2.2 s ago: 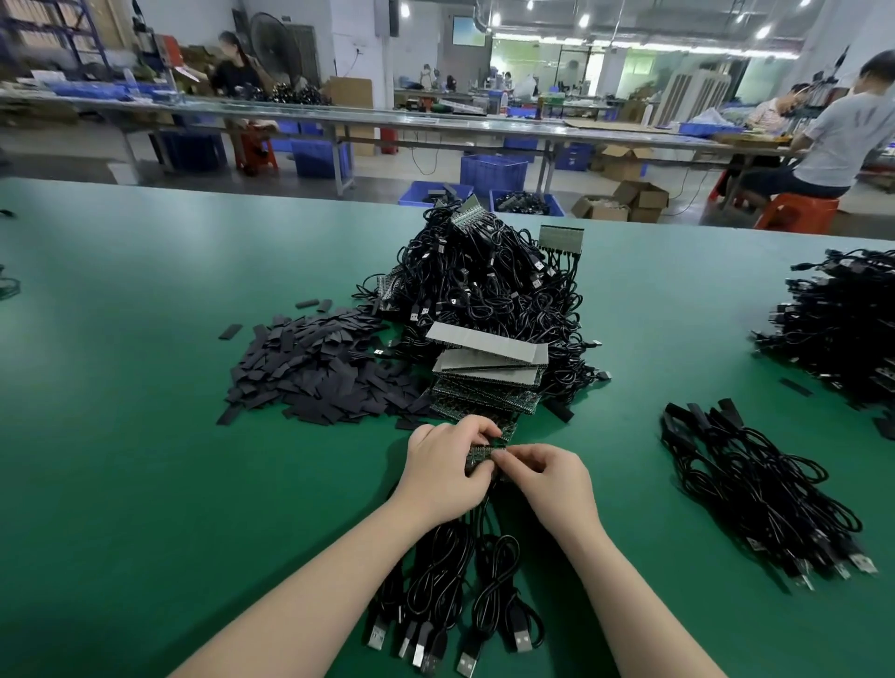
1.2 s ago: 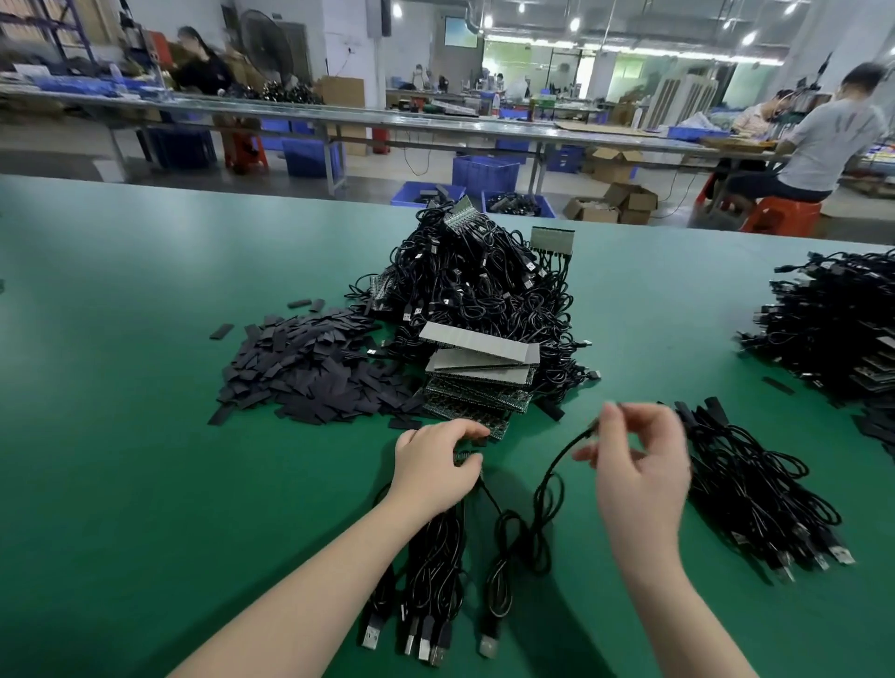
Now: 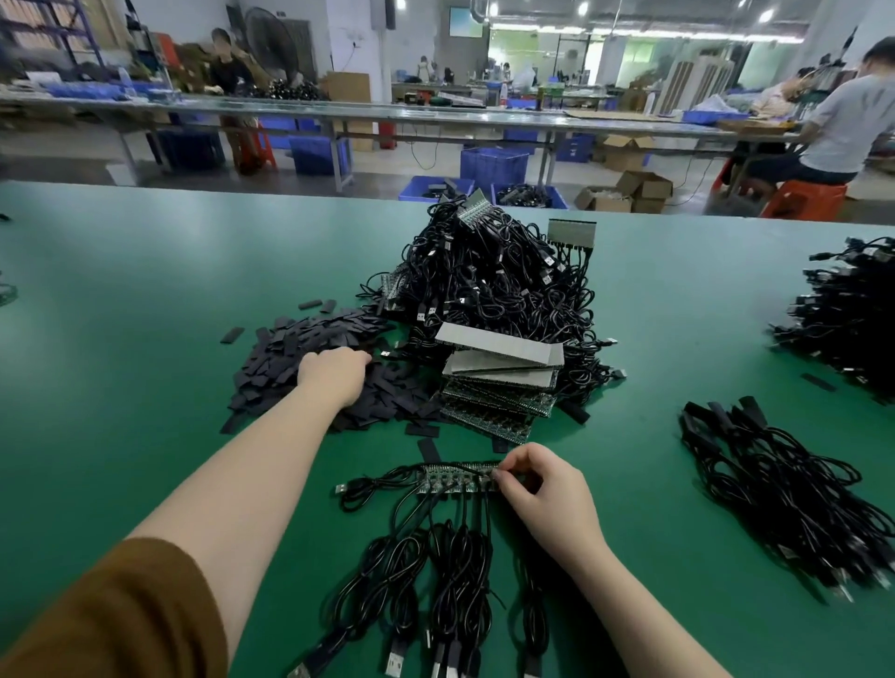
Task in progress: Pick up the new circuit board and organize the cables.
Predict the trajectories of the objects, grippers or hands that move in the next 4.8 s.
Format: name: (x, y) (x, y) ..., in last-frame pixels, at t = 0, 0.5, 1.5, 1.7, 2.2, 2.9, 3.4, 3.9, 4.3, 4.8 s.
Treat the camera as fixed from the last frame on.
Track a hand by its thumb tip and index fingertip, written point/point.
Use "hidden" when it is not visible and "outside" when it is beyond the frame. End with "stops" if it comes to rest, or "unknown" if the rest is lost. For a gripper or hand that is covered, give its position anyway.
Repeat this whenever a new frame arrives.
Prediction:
flat black sleeve: hidden (377, 337) (521, 435) (520, 436) (540, 445) stops
left hand: (342, 368)/(369, 352) (380, 332)/(379, 331) (516, 445)/(529, 426) (511, 449)/(516, 431) (514, 448)/(522, 421) (519, 456)/(528, 447) (515, 442)/(525, 422) (529, 460)/(531, 438) (525, 456)/(529, 439) (521, 460)/(532, 434)
right hand: (493, 472)/(502, 478) (492, 471)/(498, 464) (512, 463)/(524, 440) (513, 459)/(513, 436) (534, 444)/(537, 452) (550, 446)/(552, 439) (545, 448)/(548, 437) (537, 455)/(538, 440) (532, 456)/(533, 441) (538, 453)/(538, 445)

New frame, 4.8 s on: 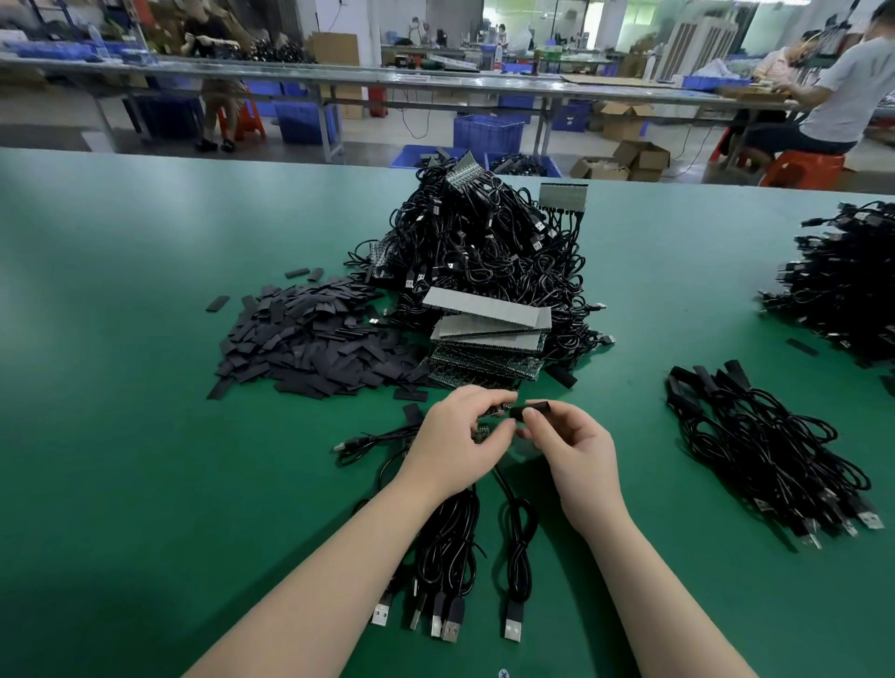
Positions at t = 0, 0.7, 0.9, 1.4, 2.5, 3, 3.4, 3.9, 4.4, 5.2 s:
right hand: (525, 414)/(524, 406) (531, 410)/(535, 408) (528, 412)/(533, 406) (523, 415)/(527, 408) (525, 413)/(523, 411) (526, 411)/(519, 418) (522, 411)/(514, 421) (535, 407)/(529, 406) (529, 411)/(523, 408) (517, 418)/(516, 412)

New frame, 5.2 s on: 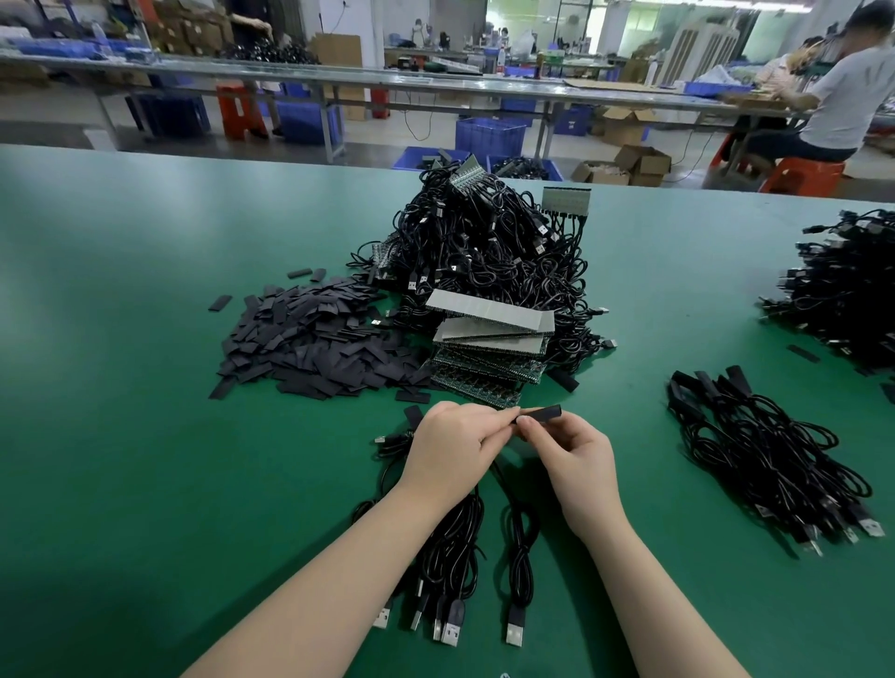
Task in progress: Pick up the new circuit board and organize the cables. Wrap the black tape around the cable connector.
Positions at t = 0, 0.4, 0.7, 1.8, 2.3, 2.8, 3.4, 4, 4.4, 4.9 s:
bundled black USB cable: (400, 446) (399, 447) (397, 448) (399, 451) (494, 427) (621, 421) (752, 472) hidden hidden hidden
flat black sleeve: (541, 414) (532, 407) (529, 408) (538, 409) (571, 404) (716, 349) (712, 385) hidden hidden hidden
left hand: (510, 424)/(519, 407) (505, 416)/(511, 394) (508, 419)/(510, 398) (508, 423)/(522, 398) (513, 421)/(518, 414) (496, 397)/(500, 373) (495, 402)/(506, 389) (458, 379)/(474, 374) (452, 384)/(464, 377) (482, 414)/(486, 400)
right hand: (519, 421)/(519, 415) (520, 421)/(540, 382) (516, 427)/(541, 378) (519, 422)/(516, 437) (534, 414)/(527, 423) (660, 373)/(650, 381) (724, 398)/(734, 407) (510, 376)/(516, 360) (466, 433)/(488, 420) (491, 421)/(497, 392)

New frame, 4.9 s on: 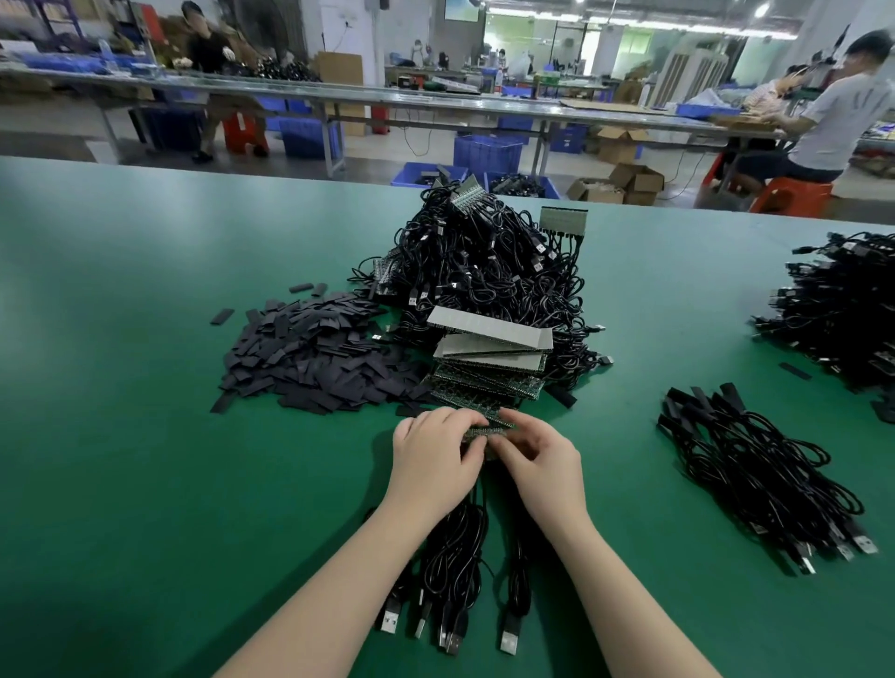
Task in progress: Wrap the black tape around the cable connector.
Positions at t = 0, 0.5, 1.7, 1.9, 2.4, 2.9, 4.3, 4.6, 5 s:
bundled black USB cable: (519, 559) (519, 562) (519, 566) (518, 564) (557, 488) (411, 453) (392, 455) (400, 453) (384, 460)
flat black sleeve: hidden hidden hidden hidden hidden hidden (370, 353) (420, 366) (501, 419)
left hand: (482, 430)/(485, 415) (482, 435)/(484, 420) (482, 436)/(484, 422) (480, 435)/(483, 421) (471, 410)/(470, 393) (325, 353)/(333, 334) (357, 358)/(369, 348) (419, 367)/(422, 362) (497, 421)/(500, 412)
right hand: (490, 437)/(496, 408) (491, 437)/(491, 434) (492, 438)/(493, 448) (493, 438)/(493, 449) (583, 373)/(583, 377) (498, 411)/(504, 405) (482, 448)/(488, 452) (480, 444)/(487, 440) (490, 444)/(490, 434)

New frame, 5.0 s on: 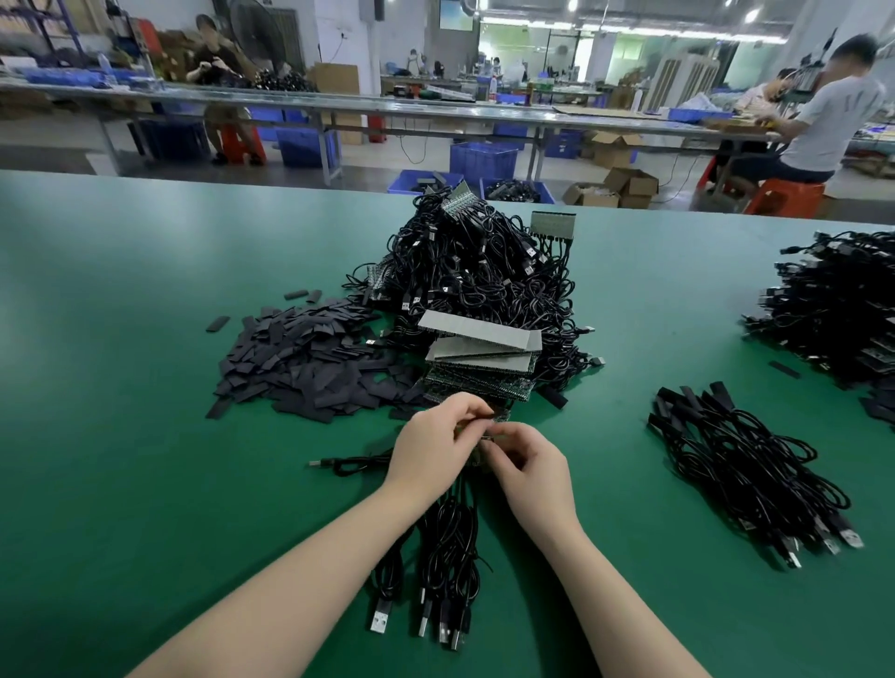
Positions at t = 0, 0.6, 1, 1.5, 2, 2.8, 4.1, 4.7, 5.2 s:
flat black sleeve: (491, 419) (485, 425) (515, 424) (508, 427) (503, 435) (507, 430) (522, 428) stops
left hand: (487, 422)/(490, 413) (486, 432)/(495, 416) (484, 429)/(494, 407) (453, 427)/(479, 438) (498, 444)/(500, 422) (481, 439)/(501, 433) (479, 427)/(478, 411) (484, 432)/(492, 417) (486, 435)/(495, 419)
right hand: (481, 445)/(480, 435) (496, 432)/(495, 430) (524, 429)/(521, 430) (516, 432)/(516, 431) (512, 434)/(511, 415) (494, 436)/(495, 424) (506, 429)/(505, 425) (507, 431)/(512, 425) (512, 429)/(516, 425)

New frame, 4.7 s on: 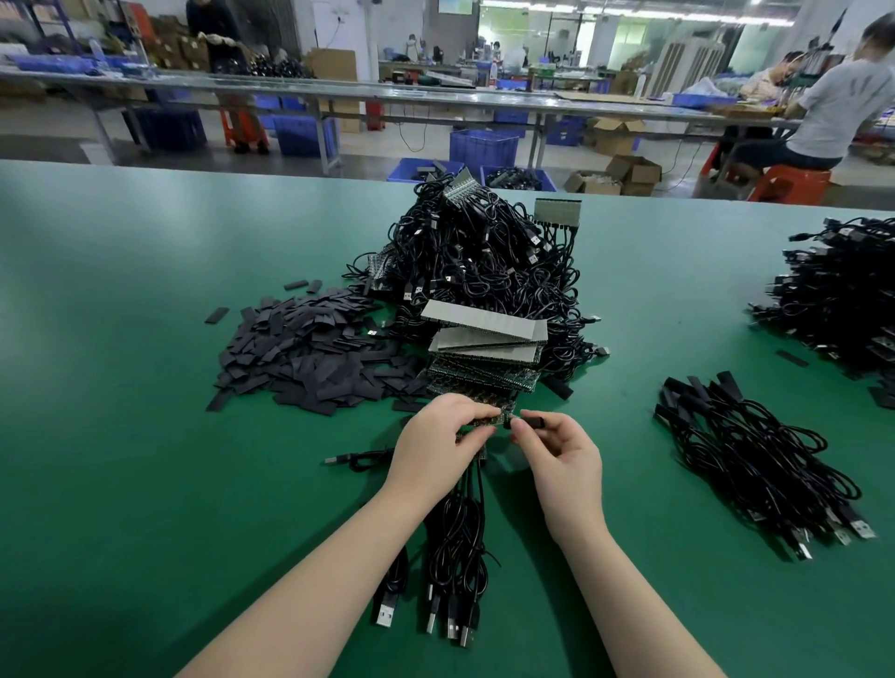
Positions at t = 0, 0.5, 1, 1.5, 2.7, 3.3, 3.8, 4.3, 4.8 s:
bundled black USB cable: (380, 457) (380, 458) (380, 457) (387, 452) (388, 446) (386, 444) (385, 447) (480, 434) (508, 440)
flat black sleeve: (527, 422) (529, 420) (524, 422) (519, 422) (512, 420) (506, 414) (515, 417) (544, 400) (609, 397)
left hand: (490, 424)/(497, 408) (491, 427)/(501, 410) (491, 432)/(503, 412) (492, 441)/(504, 405) (492, 427)/(499, 408) (491, 426)/(495, 407) (489, 431)/(501, 394) (494, 427)/(502, 419) (476, 403)/(486, 388)
right hand: (513, 423)/(518, 416) (518, 421)/(523, 416) (513, 423)/(518, 418) (505, 426)/(510, 416) (505, 424)/(525, 387) (513, 423)/(522, 388) (497, 429)/(493, 445) (525, 419)/(516, 423) (563, 405)/(553, 409)

